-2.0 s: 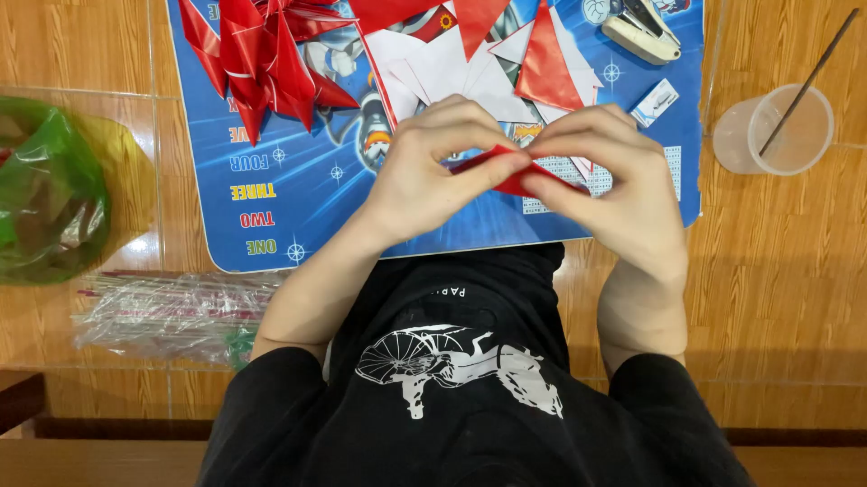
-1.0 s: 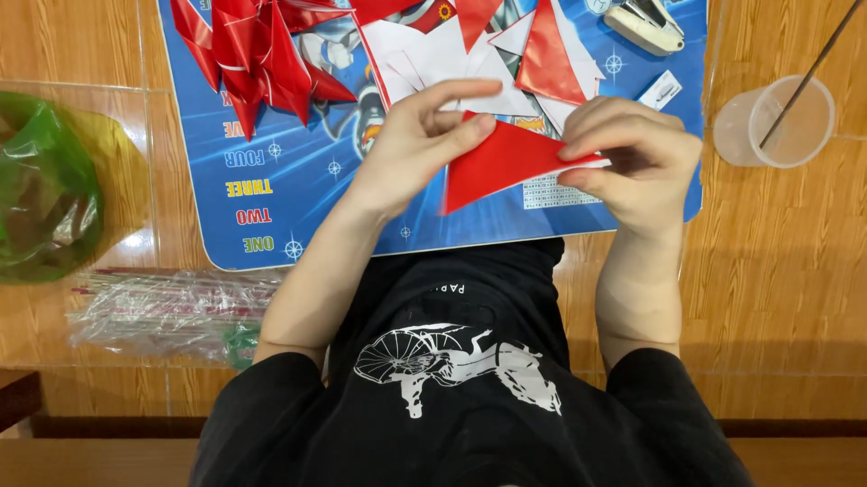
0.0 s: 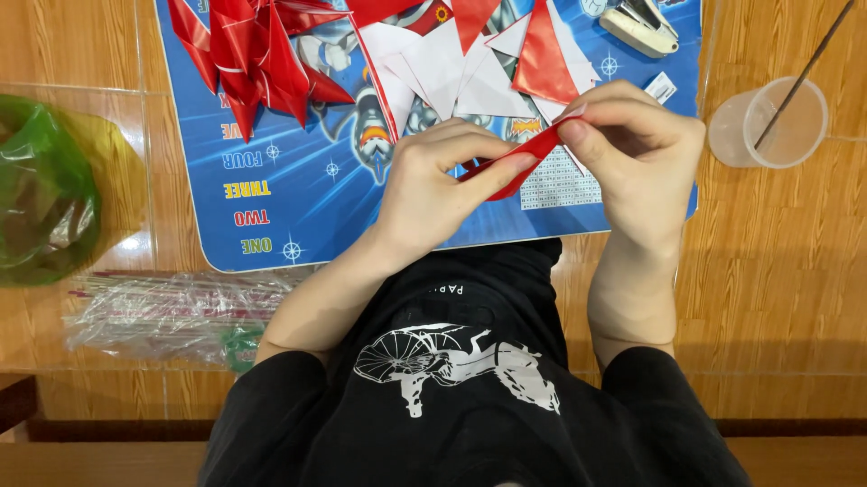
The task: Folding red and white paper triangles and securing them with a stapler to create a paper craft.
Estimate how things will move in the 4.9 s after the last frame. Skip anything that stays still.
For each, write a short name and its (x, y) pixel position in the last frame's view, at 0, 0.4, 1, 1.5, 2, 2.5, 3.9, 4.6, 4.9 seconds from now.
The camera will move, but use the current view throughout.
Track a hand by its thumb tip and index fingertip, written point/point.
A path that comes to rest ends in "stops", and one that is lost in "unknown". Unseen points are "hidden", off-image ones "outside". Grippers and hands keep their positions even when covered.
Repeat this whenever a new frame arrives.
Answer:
red paper triangle: (528, 153) (528, 171) (528, 178) (532, 177) (524, 169) (522, 179) (485, 121) (485, 101) (489, 98)
left hand: (524, 165)/(516, 158) (527, 173)/(520, 163) (530, 176)/(525, 164) (534, 170)/(528, 163) (525, 161)/(520, 160) (542, 165)/(549, 97) (516, 67)/(509, 83) (505, 36)/(503, 56) (510, 44)/(508, 55)
right hand: (564, 128)/(570, 126) (579, 115)/(579, 113) (582, 113)/(583, 117) (607, 94)/(605, 105) (576, 107)/(577, 112) (557, 122)/(564, 118) (525, 118)/(525, 122) (517, 128)/(521, 126) (524, 119)/(522, 115)

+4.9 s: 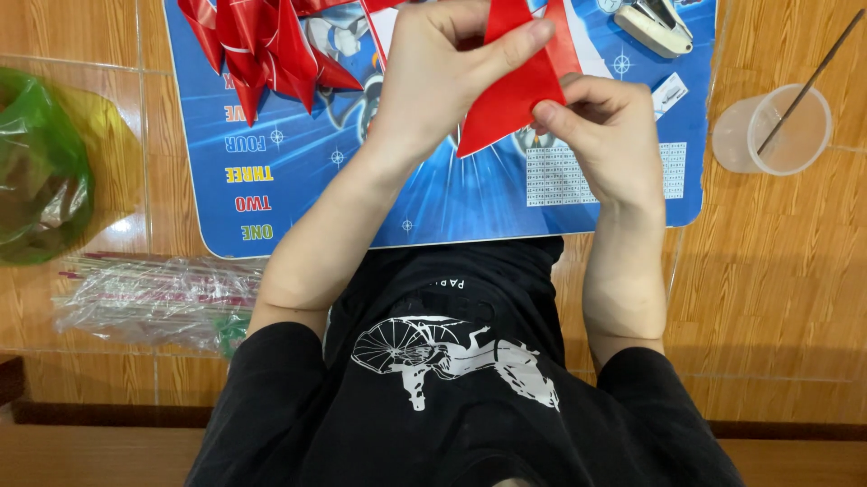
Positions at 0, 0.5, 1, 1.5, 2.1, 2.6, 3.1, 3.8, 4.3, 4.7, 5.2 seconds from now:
red paper triangle: (508, 87) (574, 119) (576, 124) (545, 111) (547, 107) (545, 107) (527, 117) (503, 175) (490, 184) (497, 186) (498, 177)
left hand: (538, 30)/(533, 42) (569, 131)/(551, 119) (574, 147)/(556, 131) (566, 132)/(538, 118) (549, 143)/(528, 133) (551, 155)/(552, 75) (523, 99)/(520, 42) (458, 223)/(469, 194) (466, 213)/(468, 193) (476, 193)/(475, 175) (481, 183)/(478, 172)
right hand: (541, 110)/(539, 107) (588, 117)/(597, 100) (589, 120)/(602, 103) (583, 84)/(590, 89) (595, 58)/(603, 62) (597, 55)/(600, 59) (551, 125)/(563, 113) (508, 227)/(499, 203) (502, 203)/(499, 191) (517, 181)/(515, 172) (518, 180)/(519, 164)

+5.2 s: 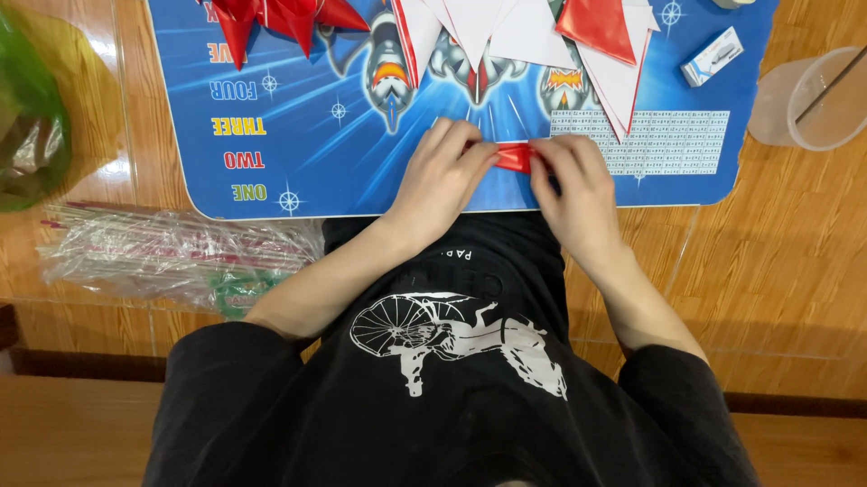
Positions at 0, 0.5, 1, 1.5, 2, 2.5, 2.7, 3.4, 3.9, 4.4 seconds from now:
red paper triangle: (513, 156) (519, 152) (522, 150) (522, 149) (522, 147) (525, 143) (525, 140) (517, 144) stops
left hand: (495, 162)/(492, 150) (496, 153)/(491, 141) (498, 147)/(492, 138) (484, 160)/(485, 142) (479, 150)/(477, 140) (473, 160)/(475, 145) (473, 155)/(474, 143) (471, 152)/(466, 143) (472, 152)/(469, 142) (458, 151)/(451, 142)
right hand: (536, 160)/(537, 143) (531, 181)/(533, 145) (533, 178)/(537, 140) (534, 178)/(538, 140) (526, 182)/(544, 134) (498, 195)/(511, 142) (497, 197)/(509, 141) (494, 198)/(513, 137) (498, 190)/(522, 136) (500, 184)/(524, 134)

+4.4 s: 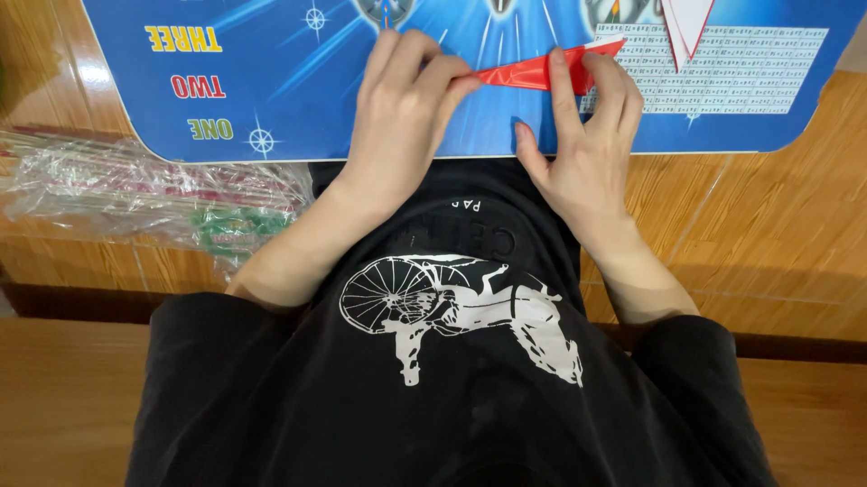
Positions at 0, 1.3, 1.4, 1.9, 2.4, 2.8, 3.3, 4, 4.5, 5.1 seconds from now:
left hand: (475, 84)/(465, 71) (474, 79)/(454, 70) (473, 80)/(453, 72) (486, 163)/(501, 115) (497, 146)/(508, 89) (494, 141)/(499, 87) (499, 130)/(501, 70) (451, 67)/(444, 23) (454, 39)/(444, 36) (439, 86)/(450, 38)
right hand: (522, 125)/(560, 61) (507, 135)/(525, 64) (508, 134)/(523, 65) (507, 136)/(521, 66) (513, 138)/(524, 65) (516, 138)/(521, 66) stops

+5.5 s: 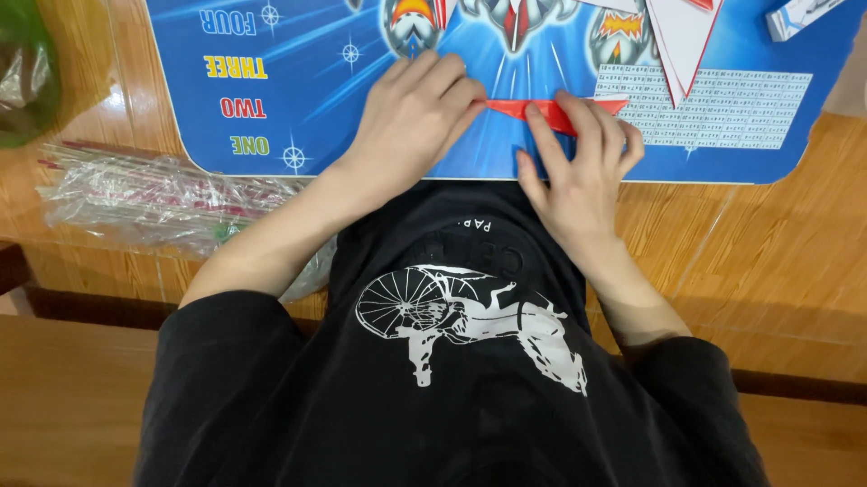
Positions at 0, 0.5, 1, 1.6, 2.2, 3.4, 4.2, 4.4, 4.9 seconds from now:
red paper triangle: (553, 114) (548, 136) (641, 132) (657, 123) (635, 144) (637, 164) (551, 152) (559, 117) (566, 94)
left hand: (481, 109)/(473, 98) (569, 111)/(581, 77) (595, 170)/(636, 112) (639, 146)/(648, 116) (621, 161)/(627, 139) (617, 178)/(622, 161) (614, 100)/(613, 78) (608, 57)/(616, 41) (615, 6)/outside
right hand: (522, 154)/(532, 109) (565, 130)/(576, 111) (650, 132)/(664, 115) (665, 117)/(670, 102) (653, 137)/(669, 123) (669, 153)/(677, 136) (655, 48)/(665, 55) (643, 42)/(638, 24) (604, 40)/(609, 32)

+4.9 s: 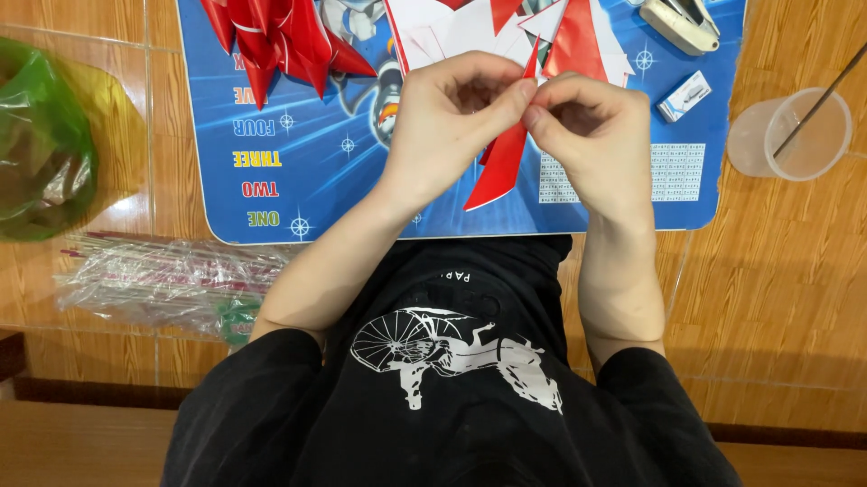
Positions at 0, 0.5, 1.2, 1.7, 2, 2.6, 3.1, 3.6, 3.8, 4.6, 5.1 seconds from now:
red paper triangle: (507, 149) (495, 114) (520, 98) (563, 106) (563, 104) (498, 92) (496, 104) (500, 108) (517, 105) (538, 111) (532, 126)
left hand: (525, 90)/(528, 83) (509, 43)/(513, 42) (523, 72)/(531, 59) (550, 144)/(551, 93) (533, 150)/(543, 81) (464, 75)/(488, 60) (492, 94)/(505, 69) (494, 94)/(493, 58) (508, 112)/(502, 71) (520, 123)/(528, 87) (510, 125)/(509, 115)
right hand: (528, 113)/(530, 108) (516, 123)/(523, 119) (531, 137)/(535, 130) (583, 91)/(575, 74) (618, 89)/(596, 74) (522, 142)/(532, 104) (507, 135)/(525, 90) (483, 139)/(507, 87) (512, 127)/(523, 87) (521, 122)/(532, 107) (529, 134)/(536, 121)

